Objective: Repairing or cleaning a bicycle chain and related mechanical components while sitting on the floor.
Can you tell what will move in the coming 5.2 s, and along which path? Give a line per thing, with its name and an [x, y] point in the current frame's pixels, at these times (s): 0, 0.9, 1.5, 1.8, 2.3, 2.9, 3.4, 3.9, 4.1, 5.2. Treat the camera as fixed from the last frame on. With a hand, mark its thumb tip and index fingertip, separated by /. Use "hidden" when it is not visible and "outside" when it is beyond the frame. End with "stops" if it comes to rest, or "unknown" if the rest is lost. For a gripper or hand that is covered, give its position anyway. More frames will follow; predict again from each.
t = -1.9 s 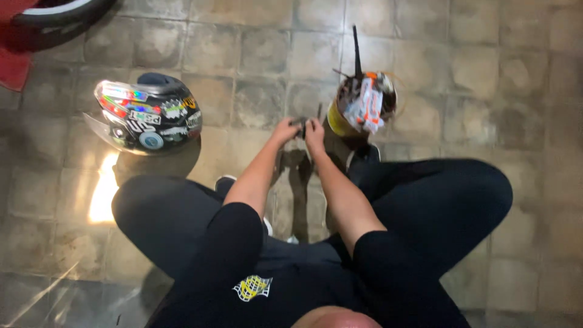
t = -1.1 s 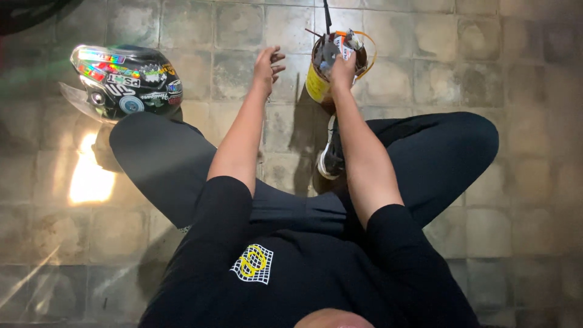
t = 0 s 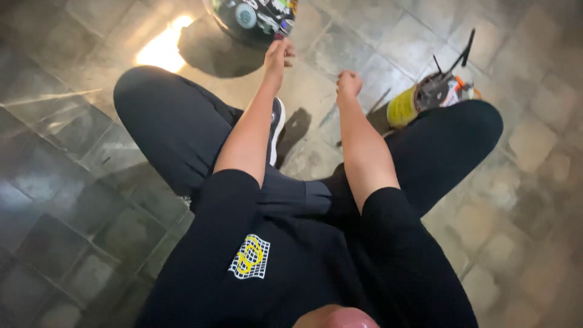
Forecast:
yellow bucket of tools: [424, 98] [424, 98] [424, 98] [424, 98] [424, 98] [424, 98] [436, 103] [443, 103] stops
left hand: [285, 38]/[290, 45] [310, 84]/[307, 81] [316, 87]/[316, 85] [314, 97]/[313, 96] [379, 62]/[374, 59] [444, 72]/[447, 72] [430, 53]/[433, 51] [368, 19]/[368, 9] outside [280, 1]/[284, 6]
right hand: [345, 70]/[343, 70] [337, 91]/[337, 76] [340, 91]/[339, 89] [336, 97]/[337, 96] [378, 60]/[374, 59] [494, 86]/[489, 81] [474, 101]/[485, 113] [404, 28]/[399, 22] outside [310, 5]/[302, 5]

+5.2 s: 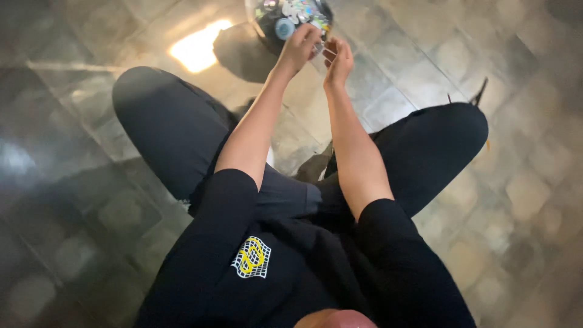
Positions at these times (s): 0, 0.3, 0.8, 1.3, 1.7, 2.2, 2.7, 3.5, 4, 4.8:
yellow bucket of tools: [446, 147] [446, 147] [446, 147] [446, 147] [450, 152] [449, 152] [447, 152] [481, 123] outside outside
left hand: [317, 30]/[320, 35] [385, 45]/[390, 53] [485, 120]/[493, 133] [444, 124]/[446, 136] [419, 112]/[420, 122] [447, 120]/[449, 127] [473, 130]/[476, 140] [521, 47]/[528, 55] outside unknown
right hand: [341, 38]/[334, 37] [416, 61]/[414, 57] [506, 164]/[513, 162] [459, 191]/[456, 192] [477, 154]/[486, 164] [483, 139]/[477, 138] [491, 134]/[480, 133] [505, 113]/[499, 119] outside outside

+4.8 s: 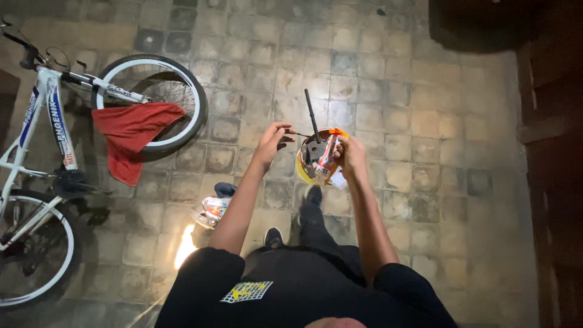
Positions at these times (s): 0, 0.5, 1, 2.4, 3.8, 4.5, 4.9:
yellow bucket of tools: [322, 158] [339, 64] outside outside outside outside outside
left hand: [282, 129]/[290, 125] [293, 53]/[298, 52] outside outside outside outside outside
right hand: [341, 136]/[344, 142] [348, 61]/[346, 59] outside outside outside outside outside

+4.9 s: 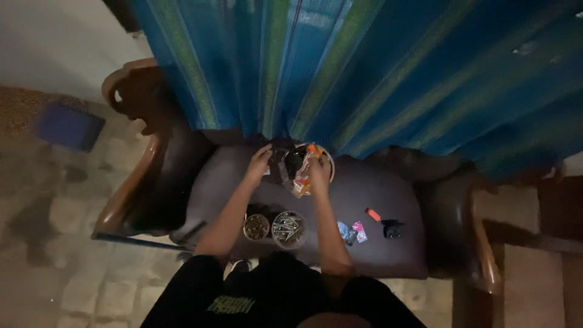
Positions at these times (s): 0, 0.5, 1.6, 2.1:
yellow bucket of tools: [305, 168] [307, 166] [302, 185] [302, 185]
left hand: [271, 149]/[273, 143] [265, 143]/[269, 138] [221, 207]/[230, 193] [127, 278]/[133, 258]
right hand: [312, 155]/[309, 159] [308, 152]/[306, 154] [297, 206]/[294, 187] [201, 228]/[193, 214]

